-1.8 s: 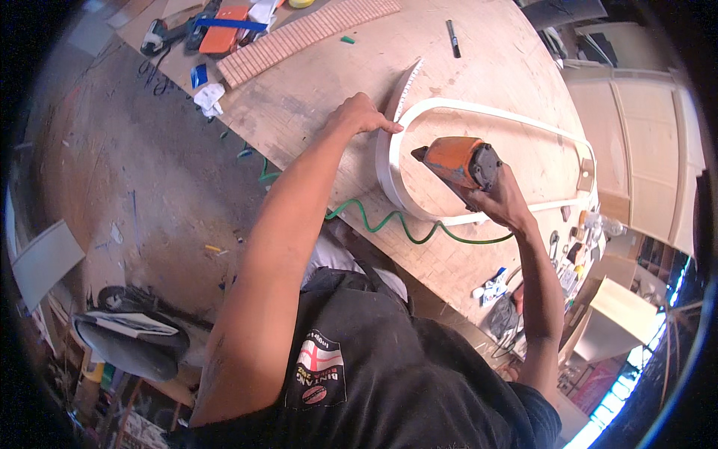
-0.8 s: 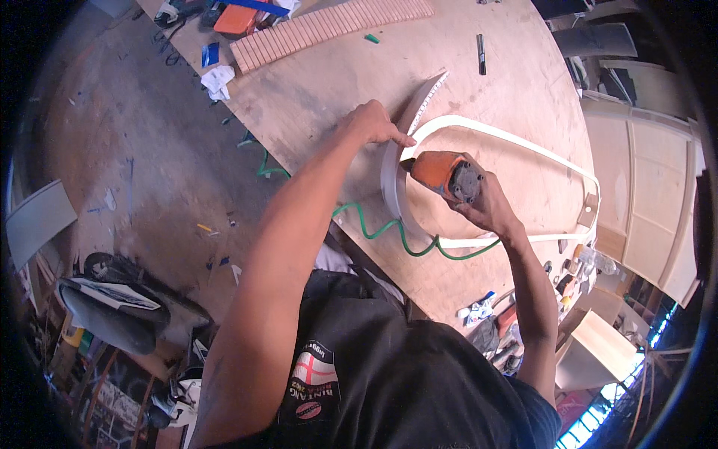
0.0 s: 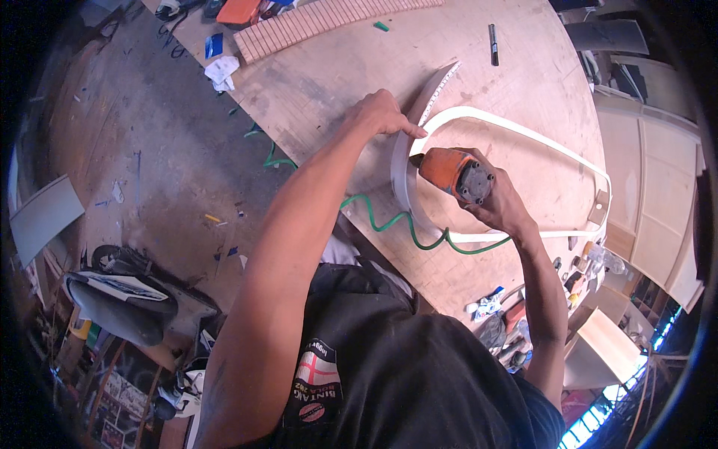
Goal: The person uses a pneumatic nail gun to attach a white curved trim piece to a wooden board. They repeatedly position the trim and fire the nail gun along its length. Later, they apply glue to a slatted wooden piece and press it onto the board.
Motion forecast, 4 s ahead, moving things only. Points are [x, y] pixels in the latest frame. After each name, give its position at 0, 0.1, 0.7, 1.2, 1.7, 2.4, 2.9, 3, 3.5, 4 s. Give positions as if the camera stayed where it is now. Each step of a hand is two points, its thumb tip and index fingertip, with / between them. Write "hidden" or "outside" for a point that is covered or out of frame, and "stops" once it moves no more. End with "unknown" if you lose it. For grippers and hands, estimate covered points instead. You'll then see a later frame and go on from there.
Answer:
orange pneumatic nail gun: [453, 174] [452, 171] [448, 183] [447, 187] [479, 211] [457, 293] [447, 274] [439, 267] [448, 275] [448, 275]
white oval curved frame: [449, 237] [449, 233] [450, 232] [449, 232] [433, 222] [413, 194] [426, 194] [422, 193] [425, 204] [426, 232]
curved slatted wooden strip: [417, 110] [416, 106] [418, 106] [418, 105] [419, 105] [412, 88] [412, 102] [406, 104] [415, 92] [421, 108]
green coiled air hose: [399, 216] [399, 213] [398, 214] [399, 213] [419, 235] [376, 276] [367, 273] [357, 264] [382, 256] [382, 256]
left hand: [419, 141]/[390, 126] [418, 138]/[391, 123] [419, 131]/[387, 124] [419, 130]/[386, 124] [416, 132]/[388, 122] [409, 123]/[399, 108] [406, 150]/[392, 123] [405, 152]/[391, 124] [390, 126]/[379, 102] [431, 91]/[448, 60]
right hand: [456, 200]/[457, 153] [455, 199]/[455, 152] [454, 205]/[451, 158] [451, 210]/[449, 161] [470, 234]/[483, 189] [460, 280]/[463, 277] [454, 269]/[447, 262] [447, 263]/[428, 261] [445, 282]/[427, 290] [407, 159]/[432, 164]

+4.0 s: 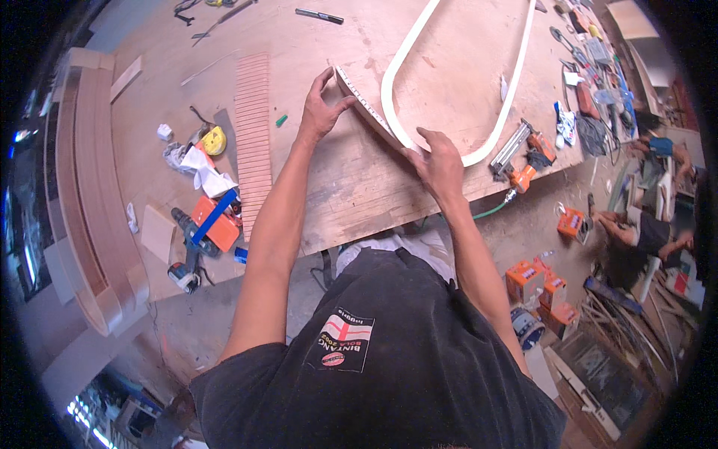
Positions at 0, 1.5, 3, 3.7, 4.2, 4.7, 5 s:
white oval curved frame: [478, 155] [474, 164] [469, 167] [467, 168] [468, 167] [448, 168] [446, 165]
curved slatted wooden strip: [370, 114] [378, 108] [372, 90] [370, 85] [370, 82] [361, 91] [362, 76]
left hand: [357, 99]/[329, 69] [382, 104]/[366, 57] [384, 126]/[398, 117] [382, 126]/[397, 117] [382, 124]/[397, 118] [376, 122]/[392, 115] [377, 124]/[389, 115]
right hand: [410, 151]/[424, 131] [396, 142]/[405, 132] [402, 153]/[411, 135] [398, 152]/[405, 140] [397, 147]/[404, 139] [385, 153]/[399, 137] [389, 150]/[398, 140]

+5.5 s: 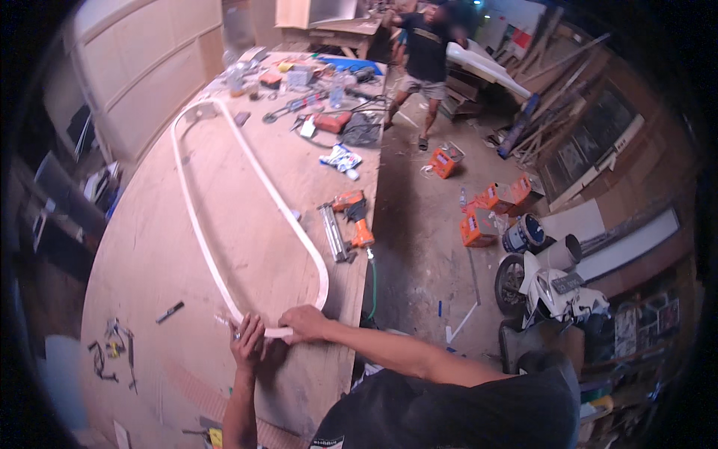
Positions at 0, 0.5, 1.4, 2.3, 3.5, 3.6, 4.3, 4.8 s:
orange pneumatic nail gun: [348, 223] [348, 223] [348, 223] [358, 217] [296, 297] [293, 298] [294, 302] [300, 303]
white oval curved frame: [323, 290] [315, 296] [332, 284] [327, 282] [319, 302] [317, 303] [315, 307] [317, 312]
curved slatted wooden strip: [224, 322] [227, 324] [240, 323] [234, 325] stops
green coiled air hose: [374, 294] [374, 294] [374, 294] [374, 294] [351, 320] stops
left hand: [265, 338]/[262, 325] [260, 338]/[253, 323] [283, 336]/[270, 321] [283, 341]/[267, 321] [275, 332]/[268, 318] stops
right hand: [288, 340]/[285, 328] [279, 341]/[274, 327] [295, 336]/[292, 325] [366, 225]/[369, 224] [305, 293]/[268, 310] [303, 295]/[267, 312] [303, 301]/[268, 315] [306, 301]/[271, 316]

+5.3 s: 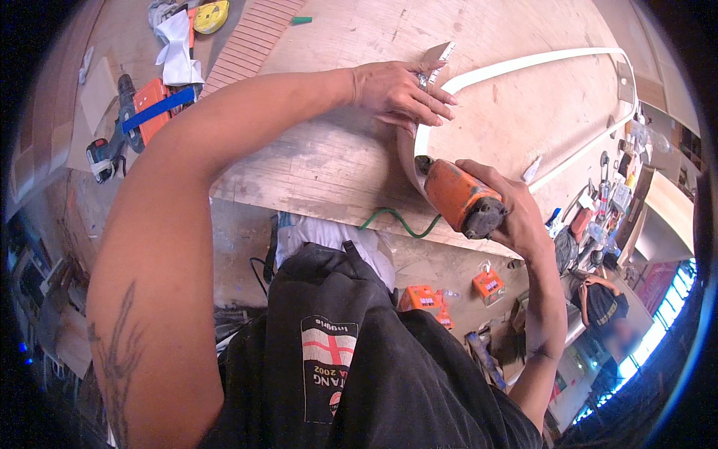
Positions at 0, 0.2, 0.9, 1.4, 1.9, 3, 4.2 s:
orange pneumatic nail gun: [461, 198] [461, 200] [461, 205] [508, 288] [433, 341] [433, 334] [493, 215]
white oval curved frame: [433, 200] [431, 200] [426, 200] [469, 215] [458, 212] [465, 222] [476, 222]
curved slatted wooden strip: [432, 64] [432, 65] [433, 64] [435, 69] [440, 72] [433, 75] [424, 91]
green coiled air hose: [395, 213] [392, 212] [399, 214] [393, 264] [349, 258] [376, 282] [425, 252]
left hand: [410, 127]/[438, 125] [410, 127]/[438, 126] [409, 126]/[437, 125] [406, 124]/[435, 126] [401, 126]/[427, 135] [398, 104]/[434, 96] [374, 153]/[358, 143]
right hand: [471, 221]/[464, 166] [474, 220]/[461, 165] [473, 225]/[461, 169] [485, 292]/[501, 285] [438, 333]/[443, 332] [440, 325]/[444, 322] [507, 214]/[492, 214]

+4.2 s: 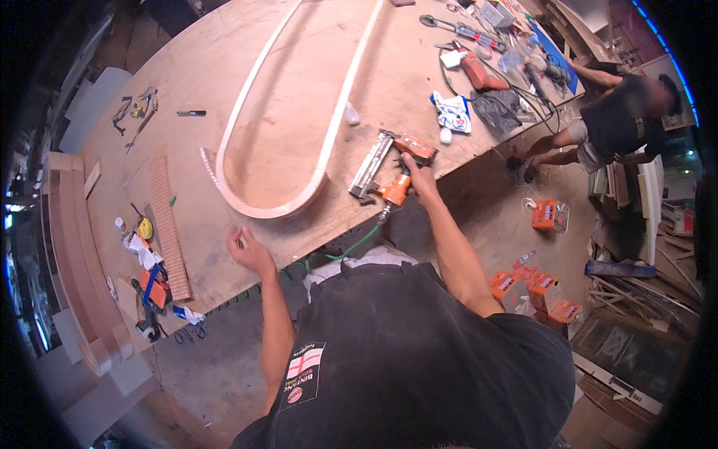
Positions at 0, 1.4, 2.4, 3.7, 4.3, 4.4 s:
small white glue bottle: [352, 114] [352, 114] [352, 114] [215, 254] [188, 260] [188, 260]
small white glue bottle: [445, 136] [448, 144] [492, 137] [320, 136] [187, 236] [187, 236]
green coiled air hose: [348, 250] [305, 273] stops
left hand: [247, 226]/[239, 229] [313, 261]/[311, 264] [363, 135]/[349, 138] [229, 246]/[220, 243] [208, 257]/[196, 254] [208, 257]/[197, 254]
right hand: [406, 155]/[405, 168] [443, 149]/[452, 147] [482, 145]/[480, 140] [327, 145]/[321, 131] [202, 236]/[198, 229] [202, 237]/[198, 229]

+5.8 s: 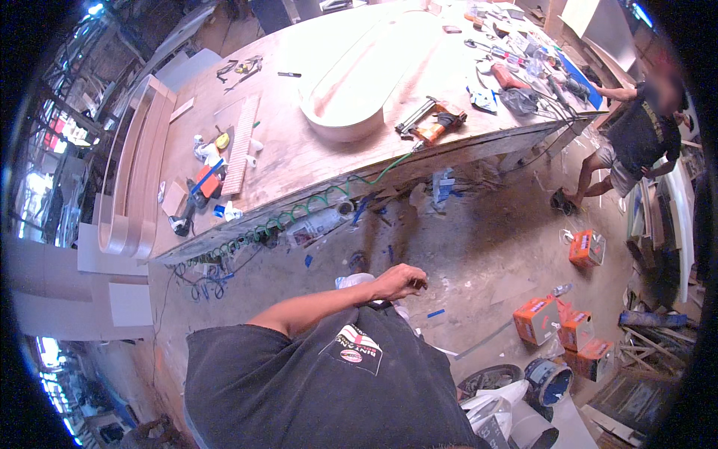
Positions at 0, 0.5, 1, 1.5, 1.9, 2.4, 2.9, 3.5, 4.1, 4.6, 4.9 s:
curved slatted wooden strip: [306, 112] [306, 112] [306, 112] [306, 112] [306, 112] [309, 112] [311, 110] [311, 110] [310, 102] stops
left hand: [424, 295]/[420, 286] [428, 289]/[436, 278] [432, 234]/[430, 220] [407, 189]/[413, 177] [306, 114]/[293, 106] [319, 120]/[306, 93] [318, 120]/[310, 91] [317, 119]/[318, 85] [315, 126]/[325, 115] [315, 122]/[323, 115] [315, 129]/[320, 117]
right hand: [447, 376]/[451, 374] [444, 291]/[447, 280] [426, 269]/[426, 255] [406, 198]/[405, 193] [332, 130]/[339, 122] [322, 127]/[330, 119] [321, 127]/[327, 121] [321, 129]/[328, 124] [317, 129]/[325, 123] [320, 131]/[325, 123] [362, 144]/[364, 140]

